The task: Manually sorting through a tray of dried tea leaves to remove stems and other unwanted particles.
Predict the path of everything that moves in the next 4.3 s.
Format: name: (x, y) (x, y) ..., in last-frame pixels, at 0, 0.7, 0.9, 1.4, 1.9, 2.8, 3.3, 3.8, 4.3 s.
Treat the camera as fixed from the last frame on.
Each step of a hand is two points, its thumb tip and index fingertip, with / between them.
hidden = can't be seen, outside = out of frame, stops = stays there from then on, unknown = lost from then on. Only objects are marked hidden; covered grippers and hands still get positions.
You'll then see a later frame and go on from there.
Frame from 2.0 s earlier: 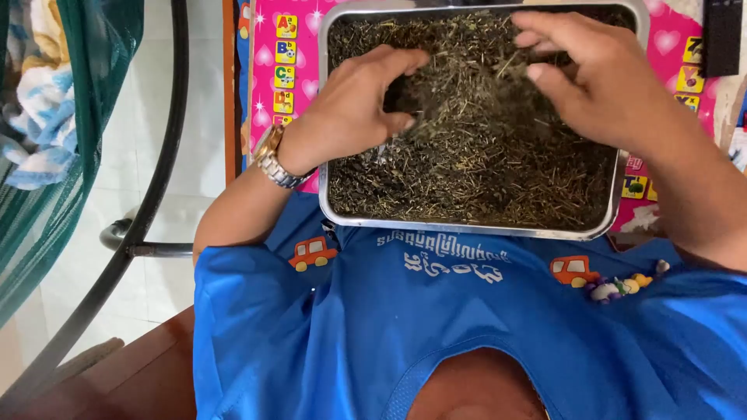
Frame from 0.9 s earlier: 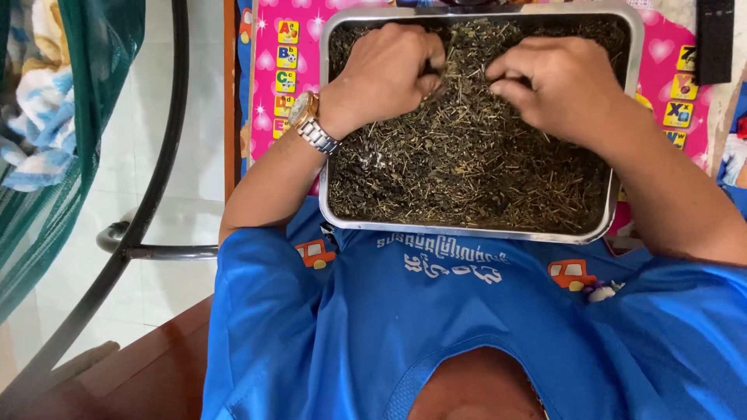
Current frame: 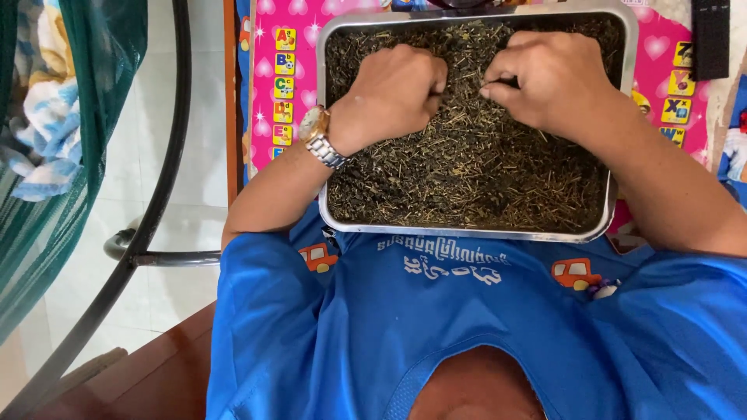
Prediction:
left hand: (425, 97)/(427, 103) (444, 50)/(454, 63) (451, 54)/(451, 65) outside (428, 50)/(432, 47) (451, 101)/(463, 88) (419, 106)/(414, 95) (379, 114)/(378, 90) (378, 89)/(395, 100)
right hand: (486, 89)/(489, 81) (496, 78)/(500, 79) (497, 77)/(498, 80) (496, 62)/(499, 64) outside/(529, 2) (542, 117)/(561, 104) (517, 38)/(505, 37) (509, 34)/(521, 41) (490, 54)/(477, 54)

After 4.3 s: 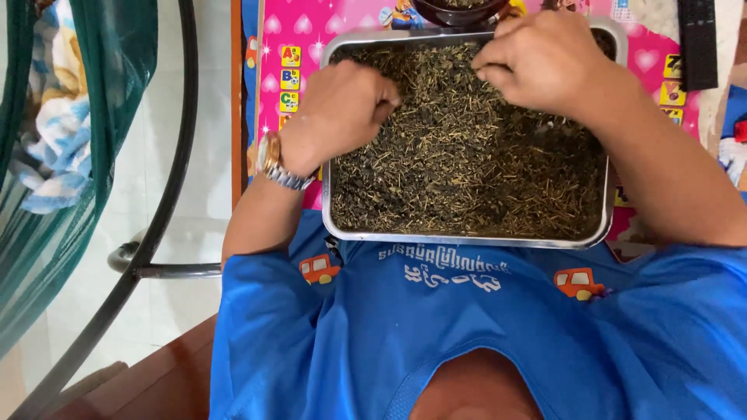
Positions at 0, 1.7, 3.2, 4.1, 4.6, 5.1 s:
right hand: (485, 68)/(473, 68) (495, 68)/(490, 53) (498, 45)/(502, 41) (482, 70)/(467, 55) (482, 94)/(492, 92) (469, 97)/(474, 87)

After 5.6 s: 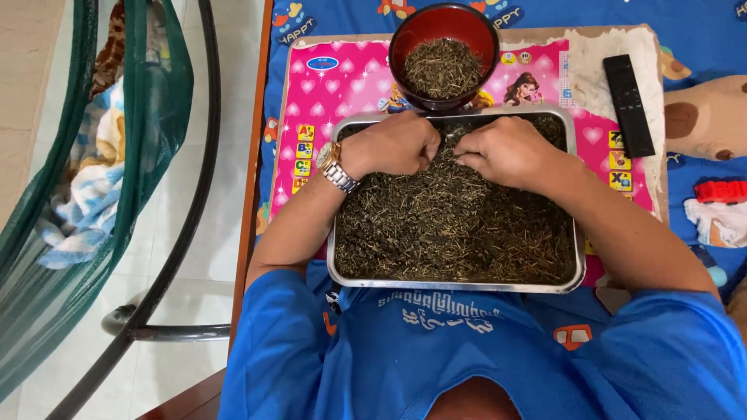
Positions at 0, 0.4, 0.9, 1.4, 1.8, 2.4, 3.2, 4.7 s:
left hand: (427, 163)/(428, 166) (439, 184)/(439, 183) (442, 180)/(441, 175) (415, 55)/(433, 67) (413, 144)/(422, 152) (421, 133)/(415, 136) (427, 176)/(429, 172) (434, 183)/(432, 184)
right hand: (460, 165)/(462, 162) (464, 181)/(466, 177) (468, 167)/(471, 170) (476, 64)/(472, 71) (479, 145)/(471, 139) (479, 140)/(476, 136) (460, 179)/(466, 178) (463, 187)/(467, 182)

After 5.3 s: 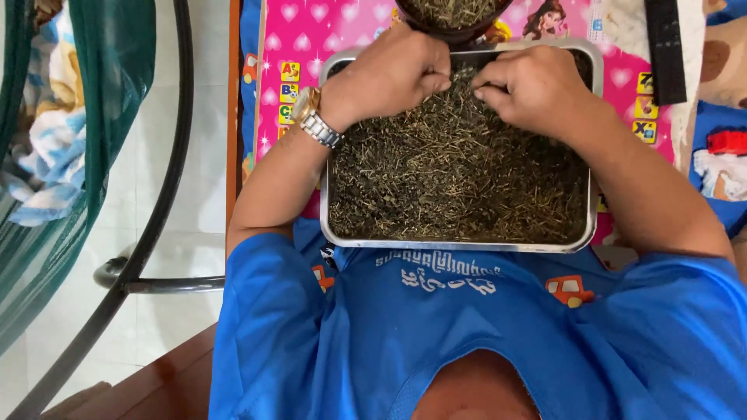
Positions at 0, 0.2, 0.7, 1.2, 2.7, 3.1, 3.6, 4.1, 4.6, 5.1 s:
left hand: (440, 85)/(432, 91) (451, 47)/(443, 58) (426, 125)/(425, 119) (428, 140)/(428, 137) (435, 137)/(437, 140) (434, 133)/(437, 116) (436, 142)/(441, 118) (424, 96)/(433, 106) (425, 85)/(420, 96) (413, 80)/(416, 85)
right hand: (480, 96)/(473, 90) (478, 96)/(471, 89) (459, 131)/(464, 117) (455, 127)/(468, 126) (459, 131)/(459, 128) (493, 94)/(492, 91) outside/(740, 286) (636, 99)/(614, 101) (485, 107)/(492, 110) (491, 80)/(483, 84)

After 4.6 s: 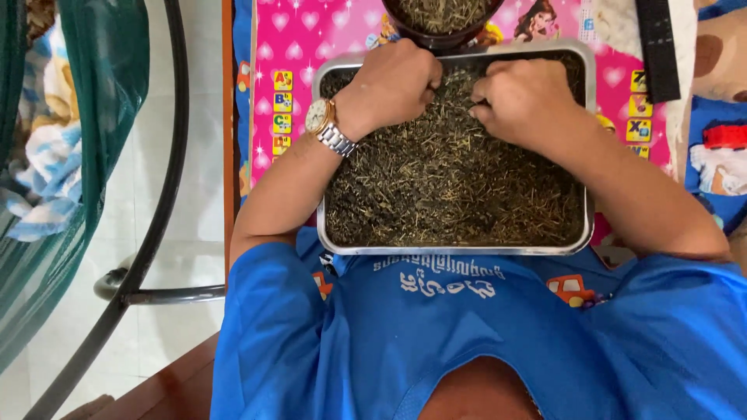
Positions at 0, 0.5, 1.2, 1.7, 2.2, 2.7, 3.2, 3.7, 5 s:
left hand: (418, 87)/(413, 98) (406, 82)/(409, 87) (414, 104)/(421, 116) (408, 77)/(411, 87) (418, 89)/(420, 94) (427, 105)/(425, 101) (421, 131)/(410, 124) (415, 120)/(405, 115) (415, 116)/(413, 114)
right hand: (479, 107)/(486, 109) (484, 81)/(476, 85) (475, 66)/(466, 58) (475, 80)/(469, 90) (460, 95)/(463, 94) (452, 128)/(457, 122) (444, 131)/(450, 125) (444, 140)/(446, 131) outside

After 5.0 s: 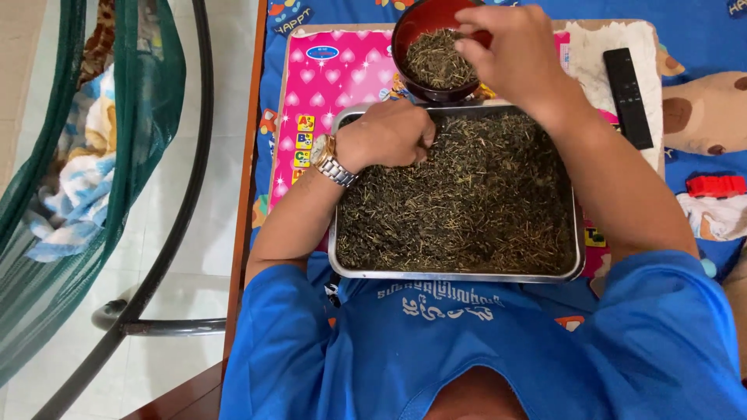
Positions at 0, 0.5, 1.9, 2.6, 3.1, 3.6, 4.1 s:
left hand: (421, 155)/(419, 153) (429, 159)/(423, 152) (433, 108)/(444, 117) (418, 154)/(414, 151) (432, 163)/(424, 162) (432, 148)/(429, 146) (430, 175)/(424, 166)
right hand: (455, 46)/(454, 31) (452, 164)/(454, 154) (469, 137)/(463, 141) (467, 119)/(464, 119) (454, 162)/(460, 154) stops

